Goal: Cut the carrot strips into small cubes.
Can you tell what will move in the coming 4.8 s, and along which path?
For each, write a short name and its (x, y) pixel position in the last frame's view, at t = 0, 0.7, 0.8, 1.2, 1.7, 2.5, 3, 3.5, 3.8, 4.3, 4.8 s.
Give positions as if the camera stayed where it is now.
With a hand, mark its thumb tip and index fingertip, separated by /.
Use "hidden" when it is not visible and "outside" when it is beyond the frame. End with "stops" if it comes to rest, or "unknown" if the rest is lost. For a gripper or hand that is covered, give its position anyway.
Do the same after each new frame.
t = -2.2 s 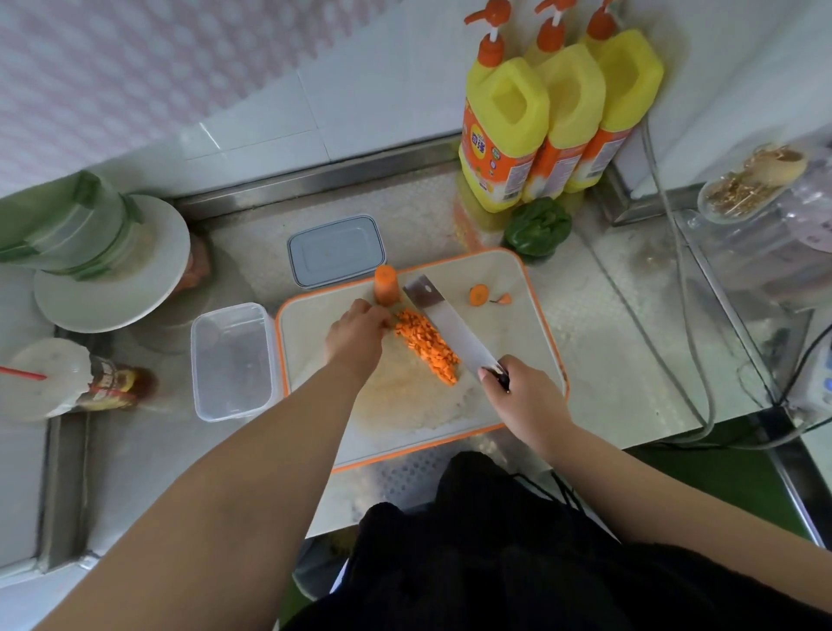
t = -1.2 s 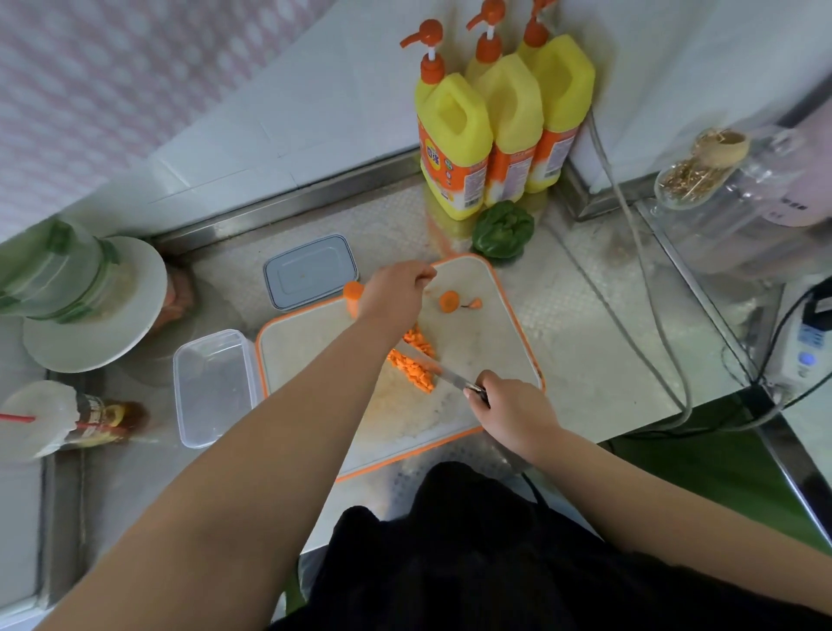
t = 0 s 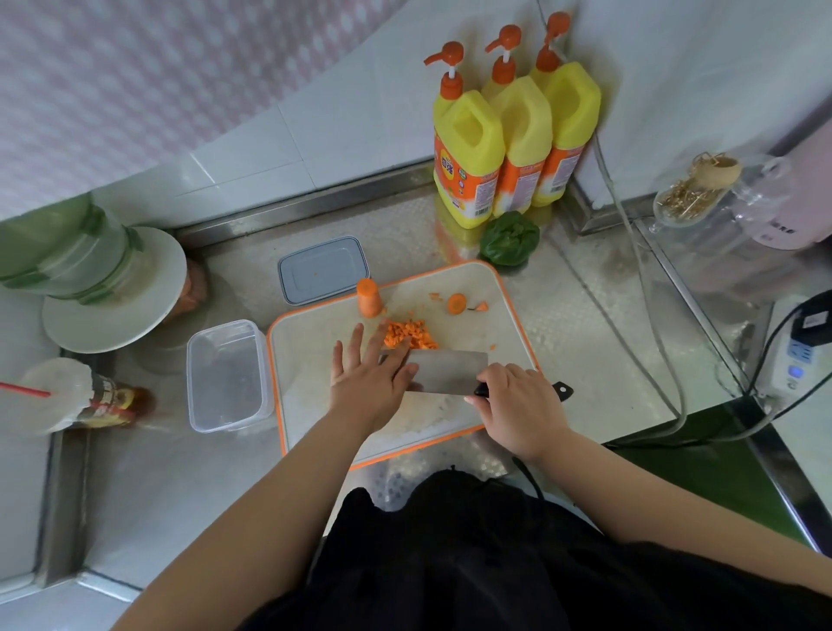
steel cleaver with black handle: (455, 372) (466, 314) (459, 309) (454, 315) (489, 306) (497, 307) (441, 311) (438, 312) (453, 304) (444, 312) (436, 323)
thick carrot chunk: (369, 298) (369, 298) (369, 298) (369, 298) (373, 300) (365, 318) (368, 396) (341, 391) stops
left hand: (408, 361)/(406, 336) (351, 353)/(378, 318) (354, 341)/(369, 305) (352, 310)/(353, 281) (377, 304)/(375, 280) (348, 316)/(347, 300) (338, 382)/(346, 378) (405, 383)/(428, 331) (402, 367)/(420, 340) (417, 334)/(415, 334) (405, 350)/(407, 345)
right hand: (473, 401)/(492, 384) (492, 344)/(492, 360) (485, 331)/(483, 350) (474, 329)/(467, 357) (513, 334)/(539, 341) (532, 320)/(547, 318) (474, 337)/(495, 350) (458, 340)/(466, 357) (468, 332)/(475, 349) (473, 346)/(486, 366) (464, 351)/(479, 369)

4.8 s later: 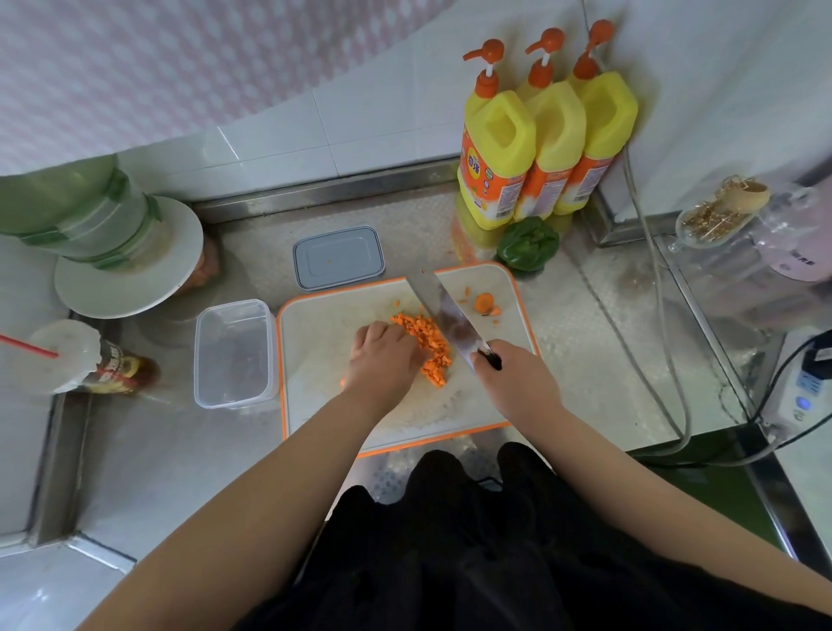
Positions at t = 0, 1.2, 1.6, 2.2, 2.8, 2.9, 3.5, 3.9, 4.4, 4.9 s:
steel cleaver with black handle: (451, 321) (379, 367) (383, 374) (370, 365) (366, 367) (368, 370) (361, 367) (365, 370) (365, 370) (376, 367)
thick carrot chunk: (345, 384) (363, 390) (368, 387) stops
left hand: (416, 345)/(418, 341) (348, 401)/(357, 387) (366, 385)/(368, 393) (369, 383)/(370, 391) (368, 386)/(368, 394) (368, 385)/(367, 394) (368, 386)/(370, 394) (366, 387)/(369, 392) (367, 388)/(368, 394) (390, 397)/(366, 370)
right hand: (477, 351)/(491, 371) (407, 395)/(419, 406) (413, 406)/(418, 414) (406, 392)/(409, 400) (409, 401)/(409, 404) (412, 403)/(408, 402) (409, 404)/(402, 405) (409, 403)/(404, 405) (412, 401)/(403, 402) (416, 403)/(418, 419)

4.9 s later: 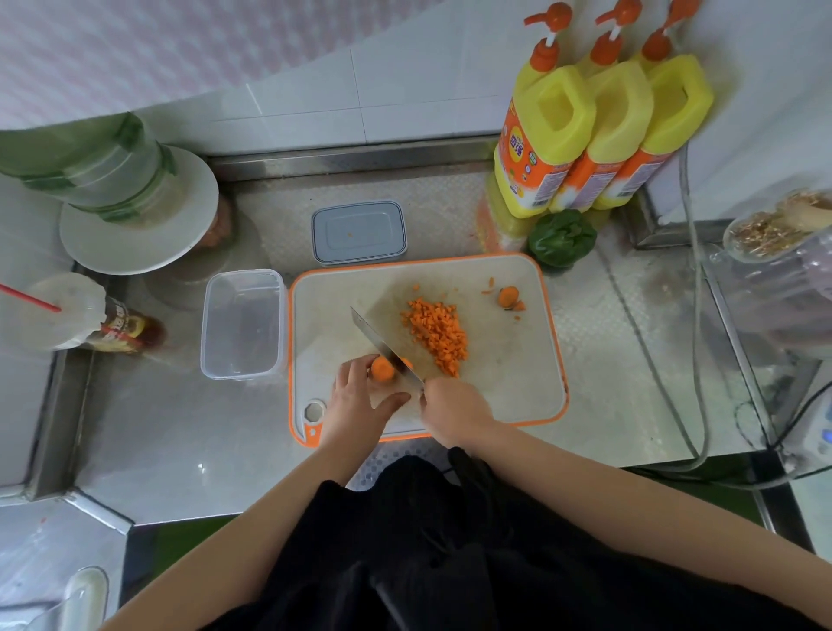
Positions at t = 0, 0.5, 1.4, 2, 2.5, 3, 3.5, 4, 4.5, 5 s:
steel cleaver with black handle: (391, 355) (400, 350) (401, 389) (431, 331) (419, 349) (436, 338) (437, 335) (431, 344) (409, 364) (401, 362)
thick carrot chunk: (382, 370) (392, 403) stops
bunch of thin carrot strips: (406, 366) (400, 356) (390, 337) (414, 374) (407, 368) (408, 365) (407, 365) (408, 382) stops
left hand: (403, 387)/(380, 357) (365, 433)/(385, 402) (401, 334)/(396, 333) (404, 369)/(409, 371) (398, 372)/(397, 365) (407, 373)/(408, 345) (411, 373)/(415, 346) (405, 370)/(404, 367) (402, 373)/(408, 376) (398, 382)/(405, 387)
right hand: (429, 397)/(430, 413) (435, 384)/(444, 396) (444, 411)/(440, 393) (450, 364)/(460, 377) (445, 377)/(454, 393) (456, 371)/(461, 376) (457, 371)/(464, 384) (453, 375)/(459, 390) (444, 394)/(446, 405) (441, 407)/(439, 410)

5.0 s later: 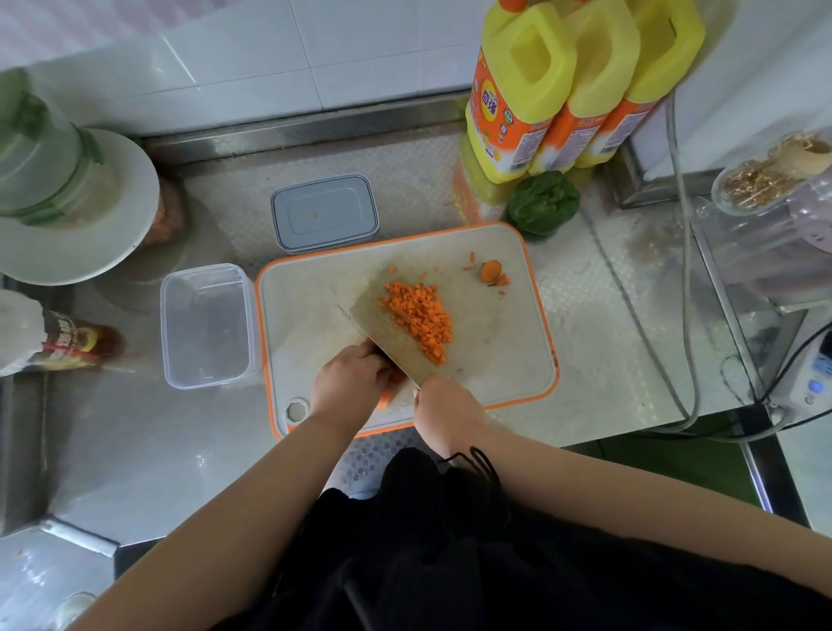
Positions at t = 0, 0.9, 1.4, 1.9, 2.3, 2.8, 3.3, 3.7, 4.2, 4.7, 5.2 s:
steel cleaver with black handle: (383, 351) (388, 351) (374, 344) (381, 343) (380, 352) (371, 347) (371, 342) (369, 373) (355, 369) (431, 305) (434, 305)
left hand: (382, 372)/(390, 377) (385, 365)/(386, 372) (384, 368)/(388, 373) (383, 368)/(384, 376) (381, 369)/(377, 382) (380, 370)/(383, 379) (378, 367)/(376, 373) (387, 360)/(370, 362) (415, 344)/(382, 361) (380, 364)/(385, 350) (379, 356)/(388, 349)
right hand: (430, 394)/(427, 397) (424, 385)/(431, 389) (427, 400)/(424, 395) (411, 377)/(425, 383) (419, 387)/(424, 391) (424, 398)/(421, 391) (404, 376)/(420, 376) (402, 399)/(419, 375) (396, 395)/(413, 349) (443, 342)/(451, 356) (453, 343)/(464, 352)

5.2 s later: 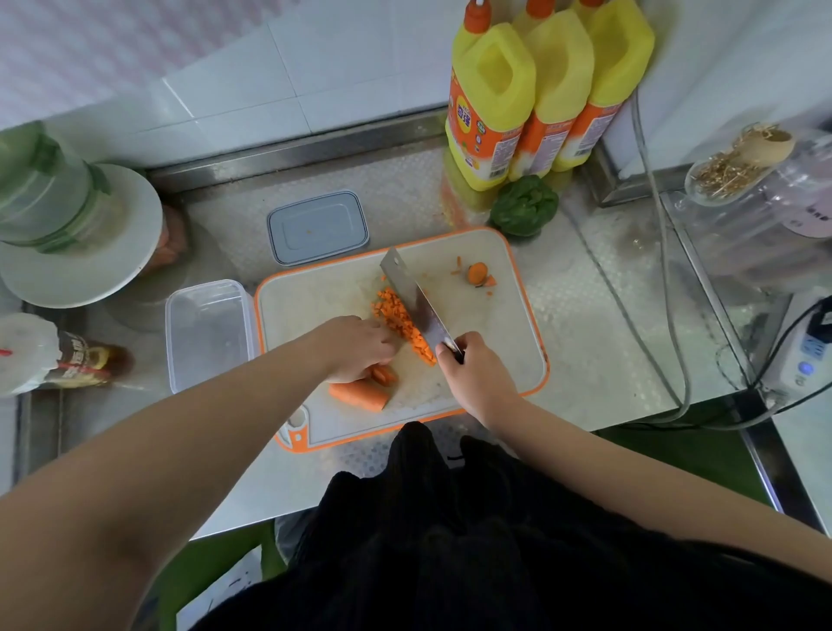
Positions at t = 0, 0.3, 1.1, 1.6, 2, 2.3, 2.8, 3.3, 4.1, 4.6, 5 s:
steel cleaver with black handle: (421, 307) (421, 304) (386, 335) (391, 326) (388, 339) (383, 338) (385, 339) (384, 317) (387, 323) (375, 349) (379, 328)
bunch of thin carrot strips: (382, 372) (382, 354) (384, 345) (380, 346) (380, 350) (380, 350) (380, 351) hidden hidden hidden hidden
left hand: (373, 360)/(382, 353) (373, 354)/(364, 350) (373, 347)/(377, 344) (374, 348)/(377, 344) (371, 354)/(376, 349) (374, 350)/(381, 343) (372, 360)/(372, 356) (370, 354)/(372, 356) (369, 351)/(371, 352) (363, 353)/(368, 348) (361, 356)/(362, 358)
right hand: (441, 341)/(454, 351) (440, 337)/(455, 343) (425, 368)/(430, 364) (418, 358)/(430, 369) (422, 369)/(432, 370) (422, 370)/(430, 374) (419, 366)/(431, 374) (412, 349)/(426, 359) (413, 357)/(427, 370) (416, 377)/(424, 382) (407, 360)/(423, 370)

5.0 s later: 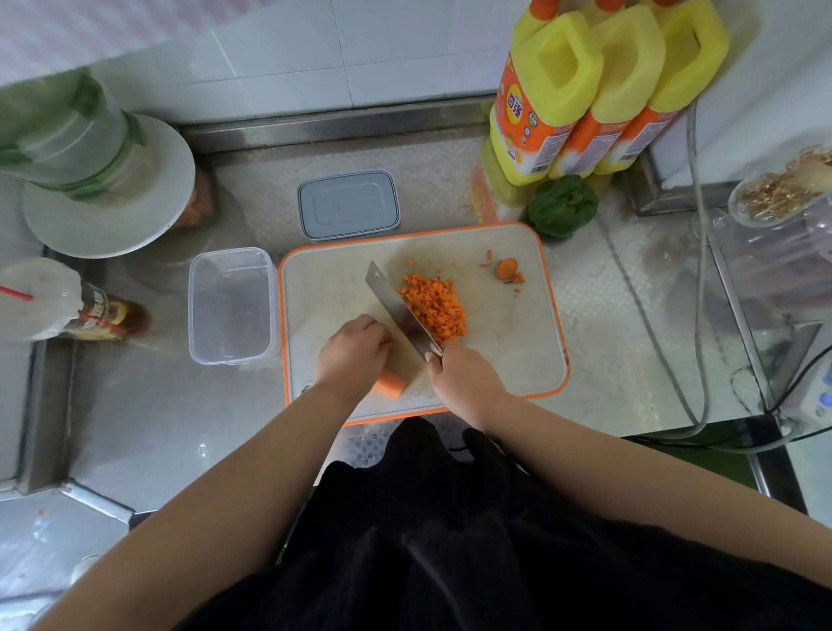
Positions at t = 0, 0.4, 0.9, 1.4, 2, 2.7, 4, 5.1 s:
steel cleaver with black handle: (404, 314) (393, 332) (397, 324) (385, 331) (390, 343) (386, 344) stops
left hand: (383, 340)/(383, 342) (380, 341)/(388, 338) (380, 340)/(385, 342) (379, 344)/(387, 343) (374, 342)/(377, 344) (369, 348)/(369, 356) (374, 376)/(376, 373) (365, 375)/(373, 369)
right hand: (430, 349)/(444, 361) (432, 368)/(438, 374) (428, 356)/(442, 367) (419, 360)/(433, 371) (429, 373)/(438, 387) (422, 371)/(438, 388) (416, 369)/(429, 382) (423, 369)/(442, 384)

